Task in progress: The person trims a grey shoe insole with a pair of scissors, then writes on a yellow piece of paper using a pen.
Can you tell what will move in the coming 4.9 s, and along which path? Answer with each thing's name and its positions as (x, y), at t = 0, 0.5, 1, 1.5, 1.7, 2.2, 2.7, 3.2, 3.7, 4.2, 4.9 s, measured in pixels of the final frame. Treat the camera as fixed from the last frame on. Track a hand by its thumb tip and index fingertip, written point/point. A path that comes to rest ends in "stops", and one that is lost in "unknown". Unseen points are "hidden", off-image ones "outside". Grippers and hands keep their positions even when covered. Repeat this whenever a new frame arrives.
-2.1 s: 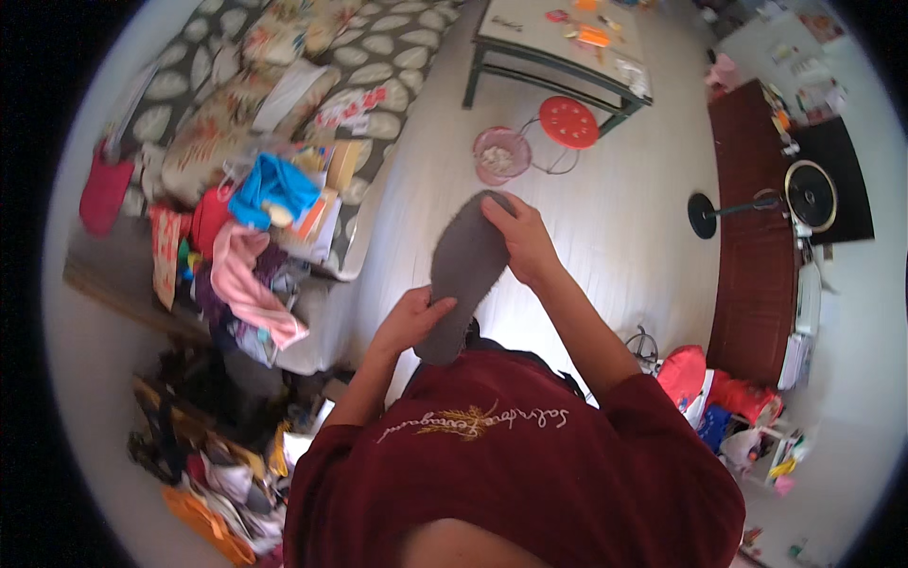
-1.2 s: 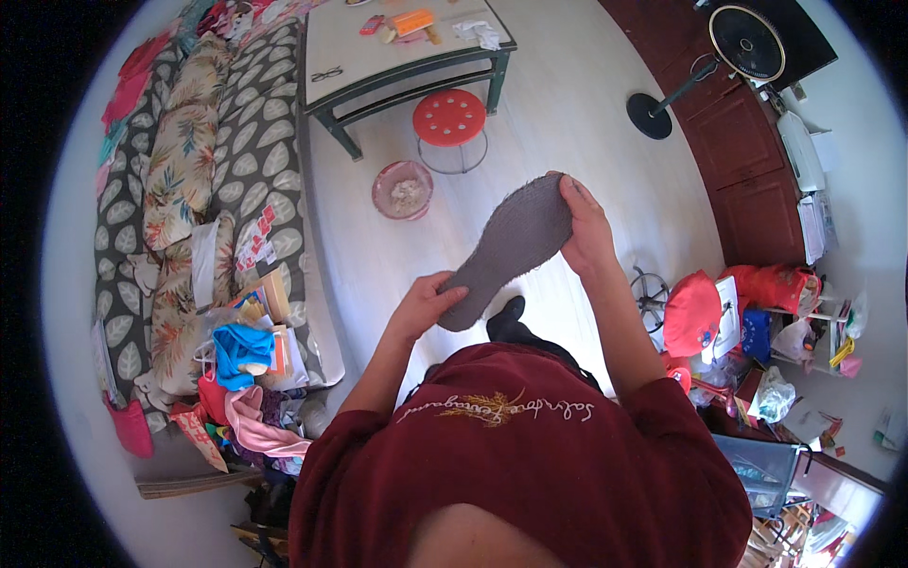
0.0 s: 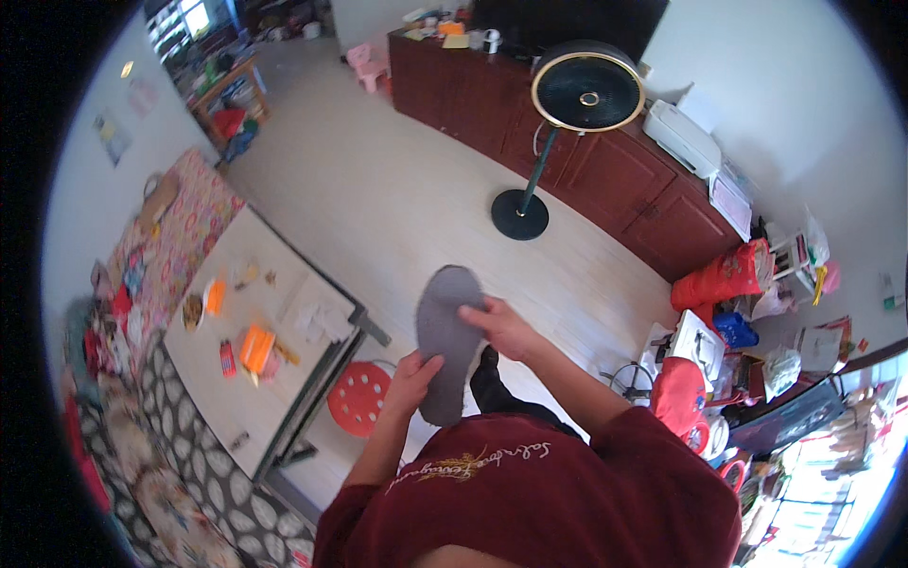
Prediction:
grey stitched fabric insole: (448, 341) (424, 213) (427, 114) (383, 61) (350, 49) (351, 41) (367, 27) (393, 36) (420, 37) (439, 42) (379, 104)
left hand: (440, 357)/(447, 349) (422, 224)/(427, 223) (422, 121)/(429, 123) (383, 65)/(386, 66) (354, 52)/(354, 54) (350, 38)/(355, 43) (364, 19)/(376, 23) (390, 31)/(402, 40) (412, 29)/(429, 43) (438, 41)/(443, 50) (377, 103)/(379, 108)
right hand: (462, 309)/(450, 302) (424, 197)/(419, 203) (427, 119)/(425, 127) (388, 68)/(388, 71) (366, 54)/(364, 61) (361, 41)/(356, 52) (370, 43)/(365, 50) (409, 24)/(412, 33) (437, 28)/(435, 33) (464, 36)/(464, 39) (490, 85)/(493, 90)

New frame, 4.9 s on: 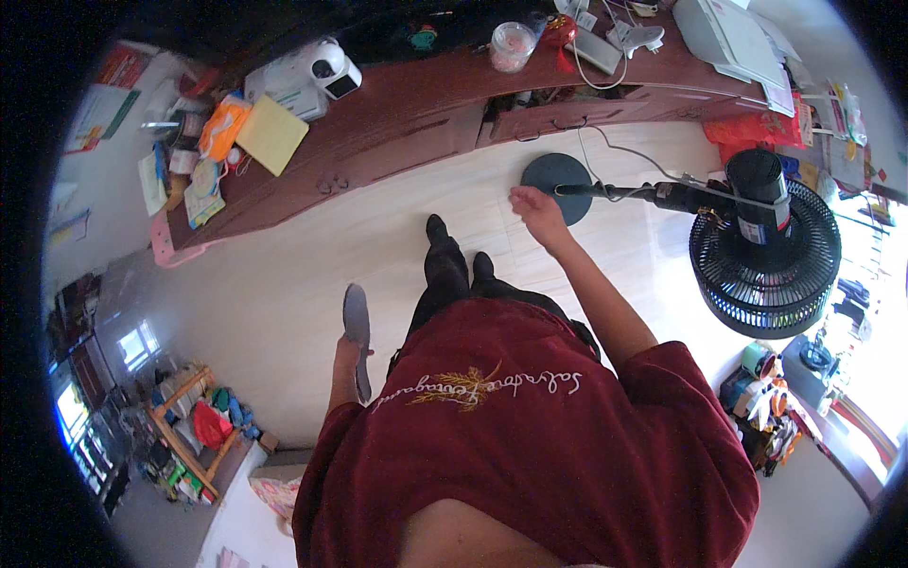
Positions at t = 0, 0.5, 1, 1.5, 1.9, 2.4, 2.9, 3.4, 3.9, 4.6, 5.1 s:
grey stitched fabric insole: (357, 334) (330, 246) (368, 256) (397, 252) (394, 257) (401, 248) (413, 179) (478, 138) (602, 292) (677, 433) (711, 421)
orange-handled scissors: hidden hidden (567, 110) (567, 110) (572, 102) (587, 102) (567, 107) (549, 170) (674, 368) (694, 485) (727, 461)
dark red wooden drawer: (565, 112) (564, 111) (583, 140) (576, 172) (576, 172) (575, 155) (564, 116) (564, 116) (564, 116) (564, 116) hidden
left hand: (360, 341)/(361, 332) (334, 251)/(337, 246) (373, 261)/(373, 260) (402, 257)/(402, 258) (398, 262)/(399, 263) (406, 252)/(405, 253) (413, 176)/(421, 182) (458, 112)/(500, 139) (584, 257)/(608, 284) (700, 422)/(680, 435) (729, 412)/(706, 421)
right hand: (513, 201)/(513, 194) (517, 135)/(518, 113) (534, 149)/(534, 140) (566, 136)/(563, 132) (565, 134)/(557, 121) (595, 121)/(596, 120) (566, 130)/(581, 133) (503, 198)/(505, 187) (603, 315)/(622, 318) (668, 445)/(668, 444) (706, 433)/(700, 428)

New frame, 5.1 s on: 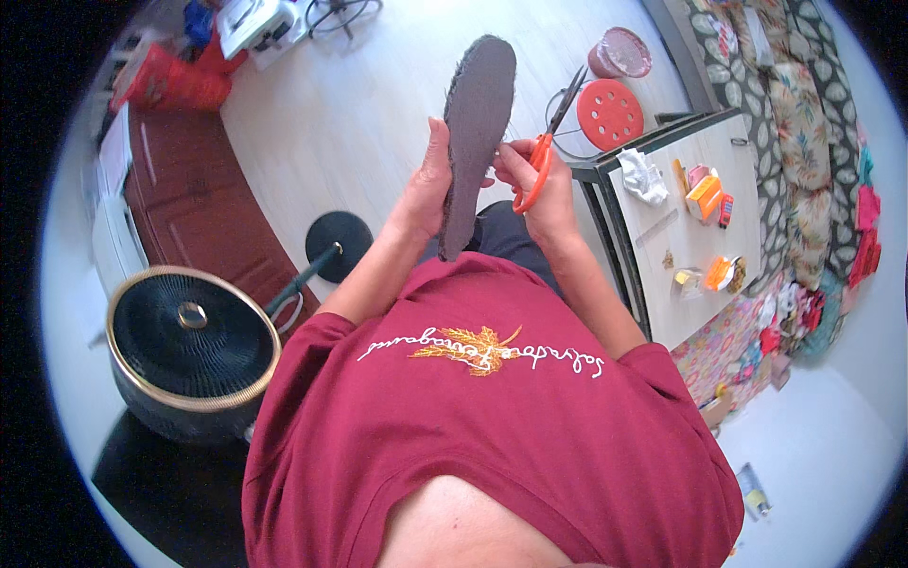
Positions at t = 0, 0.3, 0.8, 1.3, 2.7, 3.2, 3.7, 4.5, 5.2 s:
grey stitched fabric insole: (475, 139) (550, 40) outside outside hidden outside outside (700, 23) (699, 37)
orange-handled scissors: (546, 142) (591, 56) outside outside hidden hidden outside (706, 3) outside
left hand: (432, 120)/(489, 130) (519, 14)/(561, 44) outside outside unknown
right hand: (506, 147)/(505, 150) (547, 59)/(562, 66) outside outside unknown

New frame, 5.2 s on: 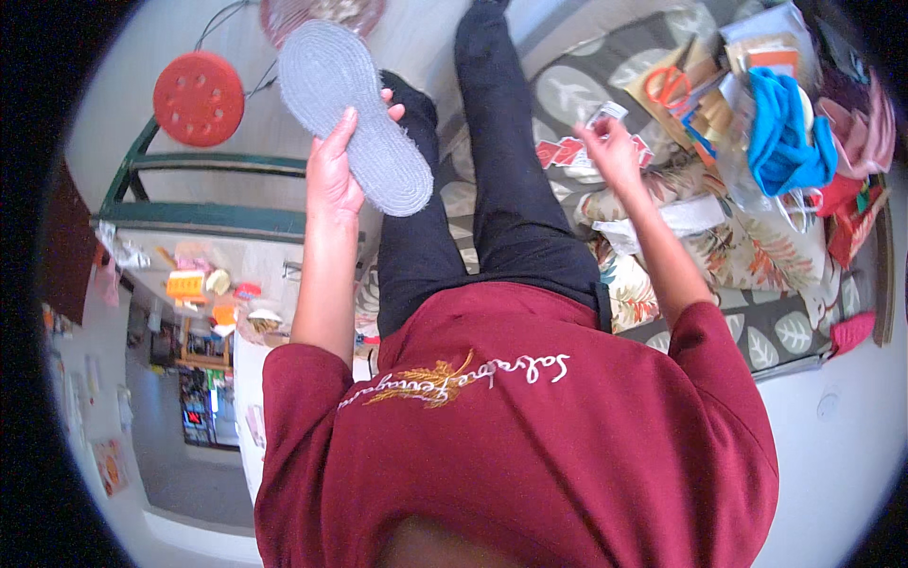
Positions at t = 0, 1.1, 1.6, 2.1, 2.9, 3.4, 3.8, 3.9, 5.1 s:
grey stitched fabric insole: (355, 116) (318, 192) (330, 175) (336, 165) (419, 60) (358, 226) (299, 247) (298, 251) (512, 137)
left hand: (351, 112)/(364, 90) (304, 190)/(316, 168) (316, 170)/(331, 151) (324, 160)/(338, 140) (426, 80)/(435, 62) (351, 262)/(338, 243) (307, 275)/(281, 263) (302, 280)/(279, 267) (424, 180)/(418, 159)
right hand: (577, 131)/(596, 134) (434, 267)/(431, 258) (428, 272)/(425, 262) (446, 317)/(452, 313) (451, 188)/(447, 188) (474, 151)/(473, 150) (468, 141)/(465, 139) (466, 141)/(464, 140) (512, 160)/(499, 141)

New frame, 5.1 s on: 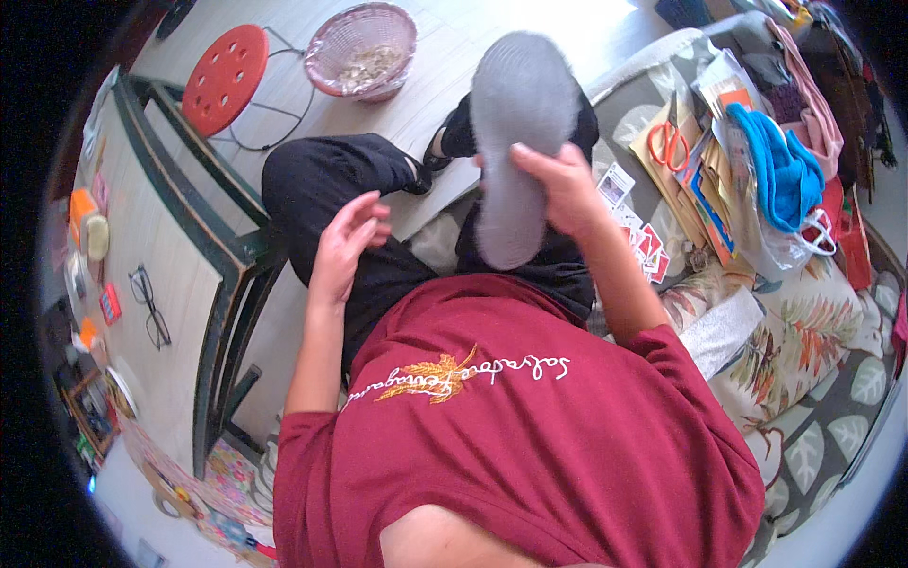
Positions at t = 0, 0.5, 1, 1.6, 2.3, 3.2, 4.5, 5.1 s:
grey stitched fabric insole: (518, 145) (638, 155) (643, 148) stops
red round stool: (224, 80) (224, 80) (224, 80) (226, 83) (284, 88) (285, 101) stops
black lace-up shoe: hidden hidden hidden hidden hidden hidden (405, 129) (435, 120)
left hand: (376, 221)/(379, 194) (372, 201)/(384, 182) (239, 107)/(243, 116) (238, 110)/(252, 114) (332, 110)/(341, 118) (361, 100)/(374, 93) (379, 126)/(387, 124) (452, 126)/(459, 123)
right hand: (519, 150)/(501, 143) (653, 155)/(671, 146) (533, 134)/(542, 87) (537, 138)/(549, 94) (537, 124)/(548, 83) (551, 123)/(566, 85) (458, 153)/(456, 153) (444, 177)/(453, 180)

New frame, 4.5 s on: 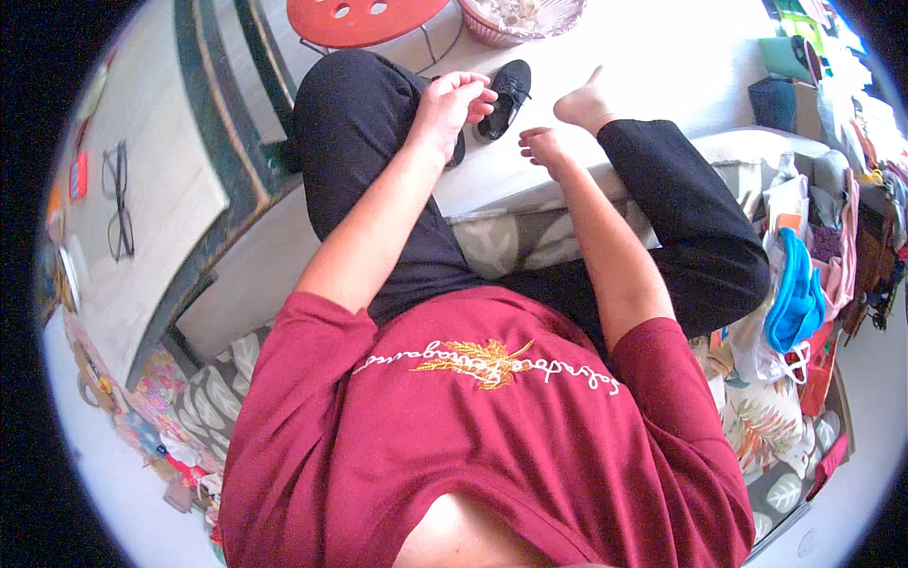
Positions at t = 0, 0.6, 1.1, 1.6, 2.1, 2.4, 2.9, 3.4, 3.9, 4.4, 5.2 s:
black lace-up shoe: (504, 98) (510, 92) (508, 96) (507, 99) (517, 86) (514, 89) (520, 92) (520, 96) (516, 76) (542, 85) (542, 85)
dark grey insole with white label: hidden hidden hidden hidden hidden hidden (527, 104) (520, 111) (498, 112) (532, 117) (594, 146)
left hand: (477, 81)/(484, 82) (567, 129)/(573, 128) (563, 135)/(567, 136) (563, 137)/(567, 137) (583, 146)/(587, 150) (579, 137)/(583, 142) (573, 135)/(578, 141) (576, 134)/(580, 139) (550, 118)/(555, 117) (509, 51)/(527, 61) (612, 54)/(619, 65)
right hand: (521, 135)/(517, 134) (484, 147)/(493, 153) (492, 146)/(513, 149) (493, 143)/(502, 150) (509, 113)/(518, 121) (523, 107)/(532, 117) (528, 104)/(529, 112) (527, 108)/(528, 120) (509, 121)/(505, 130) (544, 165)/(545, 165) (593, 202)/(585, 187)

